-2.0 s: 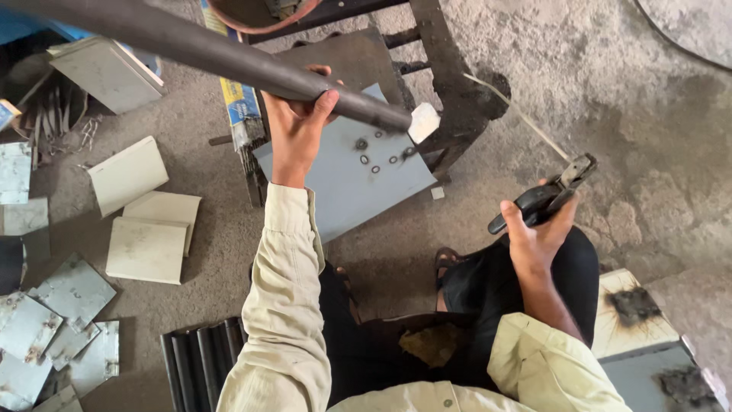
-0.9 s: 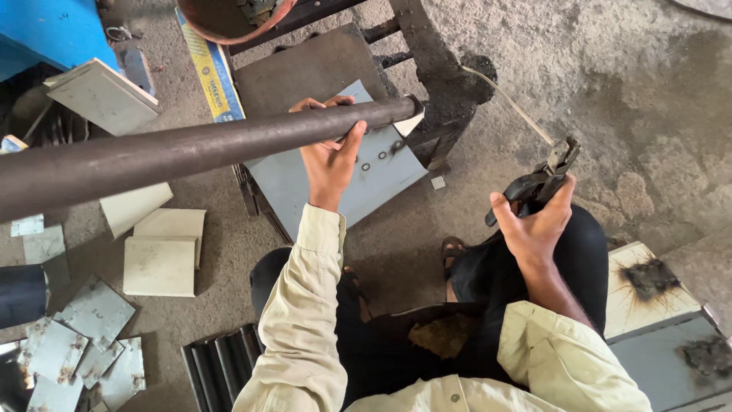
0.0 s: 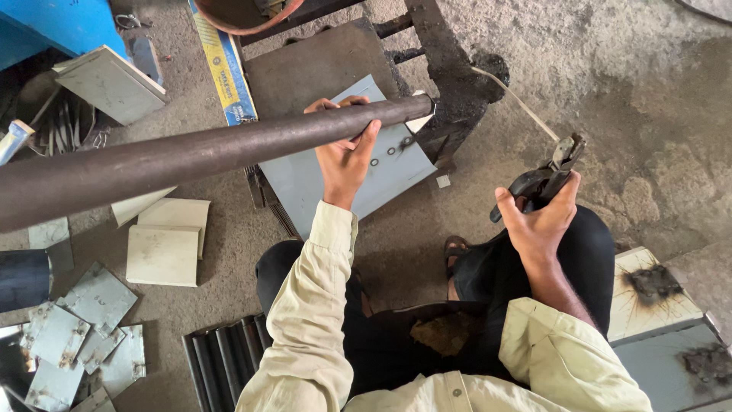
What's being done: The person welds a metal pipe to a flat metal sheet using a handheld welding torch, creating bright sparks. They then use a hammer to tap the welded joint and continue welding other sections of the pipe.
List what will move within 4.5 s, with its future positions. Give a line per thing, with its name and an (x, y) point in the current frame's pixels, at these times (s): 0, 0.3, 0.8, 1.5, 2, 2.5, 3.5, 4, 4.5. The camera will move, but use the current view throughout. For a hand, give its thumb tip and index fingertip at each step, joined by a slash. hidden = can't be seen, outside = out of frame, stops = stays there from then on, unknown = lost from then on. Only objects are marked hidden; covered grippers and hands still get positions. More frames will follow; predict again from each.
black welding electrode holder with rod: (546, 181) (547, 179) (545, 178) (544, 176) (544, 175) (540, 176) (530, 177) (525, 174) (532, 168)
right hand: (503, 187)/(543, 180) (502, 185)/(542, 182) (501, 185)/(543, 180) (499, 183)/(542, 175) (499, 181)/(543, 174) (498, 183)/(543, 174) (496, 191)/(520, 165) (484, 180)/(524, 159) (488, 176)/(531, 167)

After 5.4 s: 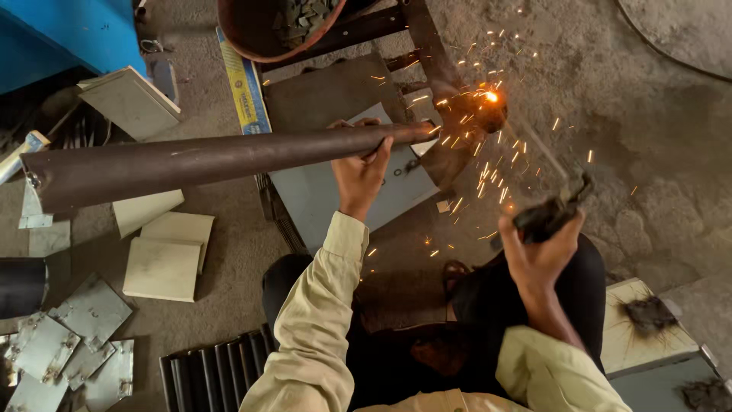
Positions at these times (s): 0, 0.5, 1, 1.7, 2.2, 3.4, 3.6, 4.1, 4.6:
black welding electrode holder with rod: (551, 213) (513, 250) (516, 249) (506, 253) (506, 252) (512, 257) (505, 257) (556, 243) (555, 242)
left hand: (391, 140)/(368, 124) (389, 139)/(355, 123) (389, 138)/(357, 123) (391, 139)/(359, 124) (392, 137)/(387, 130) (395, 139)/(365, 128) (394, 141)/(362, 127) (394, 139)/(362, 123) (395, 137)/(367, 129)
right hand: (507, 218)/(545, 212) (470, 261)/(513, 243) (472, 260)/(515, 245) (468, 263)/(511, 243) (468, 263)/(512, 233) (472, 262)/(520, 244) (466, 262)/(513, 242) (506, 247)/(557, 232) (504, 246)/(553, 235)

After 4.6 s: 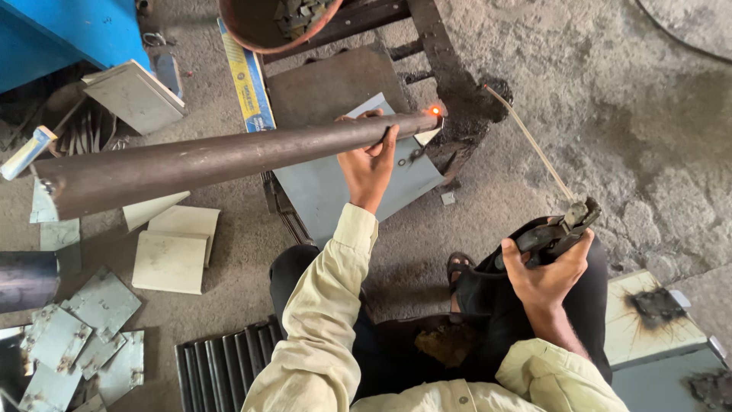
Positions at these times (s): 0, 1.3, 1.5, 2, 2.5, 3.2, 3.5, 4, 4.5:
long dark metal pipe: (246, 153) (237, 152) (239, 152) (236, 156) (237, 154) (241, 148) (249, 148) (249, 122) (363, 47)
blue-grey metal sheet with weld marks: (359, 171) (359, 171) (359, 171) (359, 171) (359, 171) (359, 171) (368, 167) (369, 167) (373, 40)
black welding electrode holder with rod: (557, 235) (506, 266) (507, 266) (501, 263) (500, 261) (559, 230) (560, 230) (567, 232) (551, 234)
left hand: (395, 129)/(368, 120) (369, 131)/(342, 110) (371, 130)/(348, 109) (367, 136)/(329, 113) (368, 132)/(353, 115) (361, 130)/(333, 111) (362, 123)/(320, 118) (337, 95)/(319, 102) (385, 74)/(377, 46)
right hand: (506, 238)/(555, 227) (469, 274)/(493, 259) (472, 276)/(507, 256) (465, 267)/(504, 246) (467, 269)/(505, 249) (515, 231)/(572, 217) (515, 232)/(573, 217) (519, 231)/(574, 218) (507, 241)/(550, 225)

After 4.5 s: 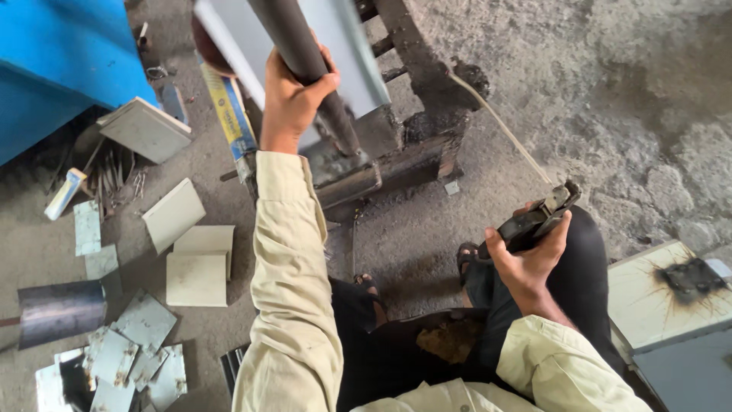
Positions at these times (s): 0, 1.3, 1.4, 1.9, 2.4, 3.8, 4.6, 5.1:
long dark metal pipe: (303, 57) (290, 82) (288, 82) (288, 88) (292, 90) (294, 92) (273, 77) (270, 11)
blue-grey metal sheet with weld marks: (303, 51) (353, 71) (360, 75) (363, 85) (365, 87) (360, 85) (331, 103) (356, 35)
black welding electrode holder with rod: (538, 219) (439, 219) (438, 221) (432, 220) (426, 220) (615, 210) hidden hidden
left hand: (332, 80)/(317, 53) (289, 77)/(284, 54) (278, 84)/(278, 55) (279, 84)/(285, 73) (289, 82)/(286, 76) (285, 86)/(284, 65) (299, 77)/(270, 65) (326, 53)/(313, 54)
right hand: (491, 231)/(536, 208) (410, 237)/(439, 224) (409, 240)/(438, 225) (402, 243)/(431, 221) (398, 243)/(425, 223) (654, 214)/(614, 193) (653, 275)/(647, 278) (557, 226)/(549, 221)

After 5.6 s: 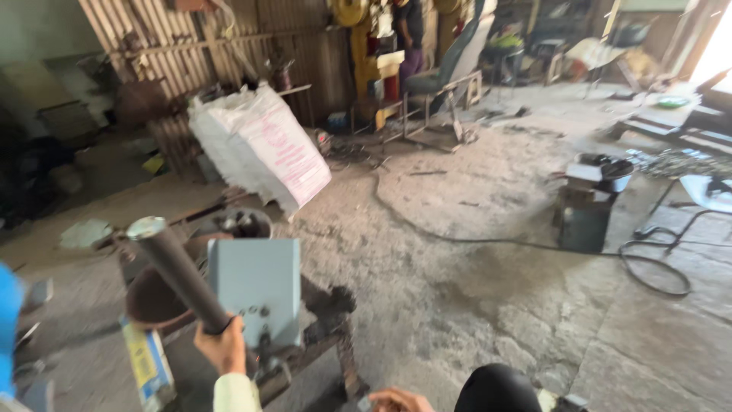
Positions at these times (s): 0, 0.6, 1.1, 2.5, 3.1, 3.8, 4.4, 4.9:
long dark metal pipe: (204, 300) (171, 344) (382, 380) outside outside outside outside outside
blue-grey metal sheet with weld marks: (255, 293) (302, 337) outside outside outside outside outside outside
left hand: (236, 317)/(227, 316) (241, 391)/(233, 383) outside/(345, 401) outside outside outside outside outside

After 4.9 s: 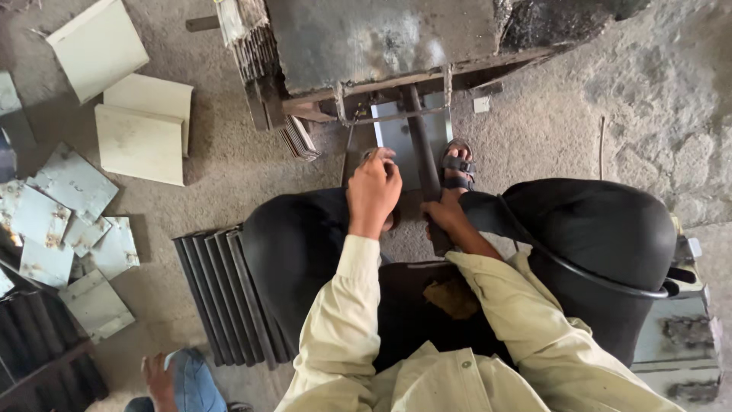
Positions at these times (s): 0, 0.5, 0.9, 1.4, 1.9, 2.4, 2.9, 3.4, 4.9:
long dark metal pipe: (427, 166) (420, 164) (425, 179) (432, 187) (432, 187) (430, 181) (425, 191) (424, 192) (431, 168)
blue-grey metal sheet with weld marks: (412, 143) (414, 135) (411, 158) (421, 181) (421, 181) (421, 181) (421, 181) (412, 189) (435, 163)
left hand: (390, 167)/(390, 160) (374, 159)/(380, 154) (376, 157)/(379, 149) (352, 160)/(361, 150) (336, 168)/(342, 162) (342, 157)/(349, 151) (342, 161)/(351, 154) (347, 166)/(354, 156) (395, 140)/(402, 128)
right hand: (423, 207)/(429, 201) (409, 208)/(423, 197) (429, 208)/(437, 200) (505, 185)/(508, 162) (450, 192)/(457, 177) (426, 203)/(438, 199) (421, 215)/(429, 215) (417, 208)/(426, 209) (429, 188)/(431, 180)

